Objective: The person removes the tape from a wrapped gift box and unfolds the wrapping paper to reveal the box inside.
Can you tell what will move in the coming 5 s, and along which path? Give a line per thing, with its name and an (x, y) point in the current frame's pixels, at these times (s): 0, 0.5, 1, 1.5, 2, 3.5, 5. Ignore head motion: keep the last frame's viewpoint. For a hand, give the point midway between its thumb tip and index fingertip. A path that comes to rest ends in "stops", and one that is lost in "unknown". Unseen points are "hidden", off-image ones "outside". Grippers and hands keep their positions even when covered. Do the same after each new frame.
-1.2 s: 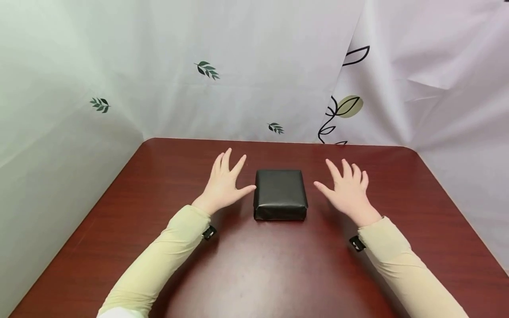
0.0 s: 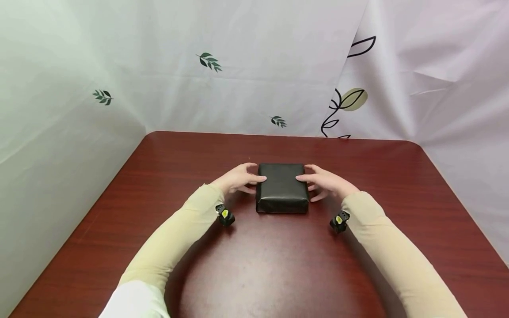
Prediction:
gift box wrapped in black paper: (282, 187) (283, 188) (284, 183) (284, 180) (282, 170) (281, 178) (280, 180)
left hand: (258, 172) (259, 172) (259, 166) (257, 157) (254, 162) (257, 168) (258, 167)
right hand: (299, 172) (300, 170) (303, 165) (303, 166) (302, 168) (298, 172) (296, 160)

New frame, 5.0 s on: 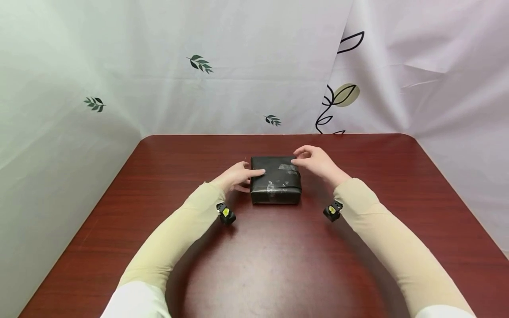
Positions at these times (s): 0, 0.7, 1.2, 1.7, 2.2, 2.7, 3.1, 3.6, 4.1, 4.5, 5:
right hand: (291, 158) (277, 166) (279, 170) (280, 170) (278, 173) (280, 171) (280, 171) (284, 169) (287, 169) (290, 169) (294, 170)

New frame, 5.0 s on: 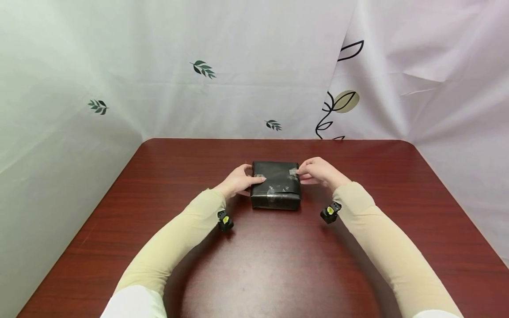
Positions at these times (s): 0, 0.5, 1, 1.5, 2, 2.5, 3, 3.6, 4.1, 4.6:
left hand: (256, 173) (274, 178) (285, 184) stops
right hand: (294, 173) (297, 173) (303, 170) (304, 170) (309, 170) (312, 170) (311, 170) (309, 173) (321, 173) (333, 166)

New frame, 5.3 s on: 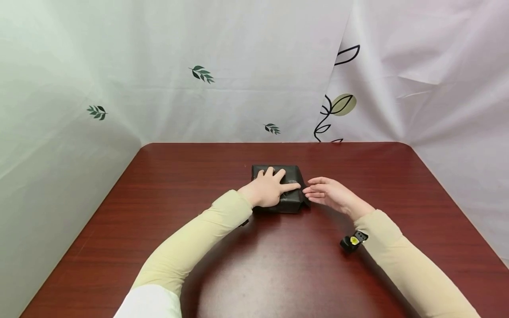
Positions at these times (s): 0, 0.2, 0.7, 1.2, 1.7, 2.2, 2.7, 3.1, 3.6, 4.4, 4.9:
left hand: (287, 190) (288, 189) (270, 170) (258, 170) (254, 174) (259, 185) (262, 197) (263, 197) (271, 171) (284, 188) (284, 187)
right hand: (308, 186) (303, 189) (294, 191) (293, 190) (299, 181) (300, 174) (294, 170) (291, 170) (291, 170) (294, 166) (304, 169)

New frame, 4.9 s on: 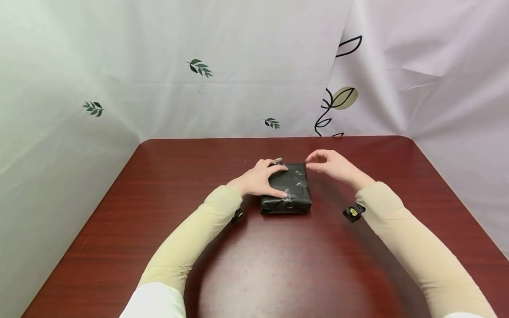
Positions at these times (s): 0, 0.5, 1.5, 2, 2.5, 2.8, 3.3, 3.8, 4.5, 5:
right hand: (304, 165) (300, 183) (300, 188) (304, 185) (305, 184) (305, 183) (301, 186) (304, 185) (308, 184) (316, 184)

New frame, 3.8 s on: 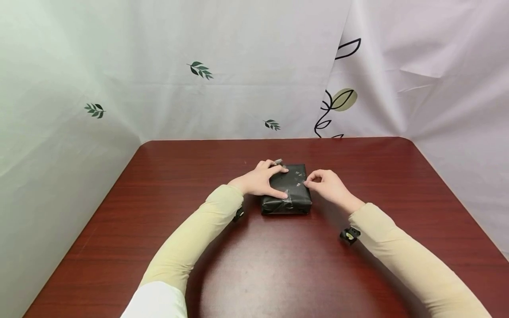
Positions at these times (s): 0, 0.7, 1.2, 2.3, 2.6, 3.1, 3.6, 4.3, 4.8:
right hand: (304, 186) (308, 185) (315, 185) (323, 189) (324, 191) (318, 190) (327, 189) (336, 180) (313, 197)

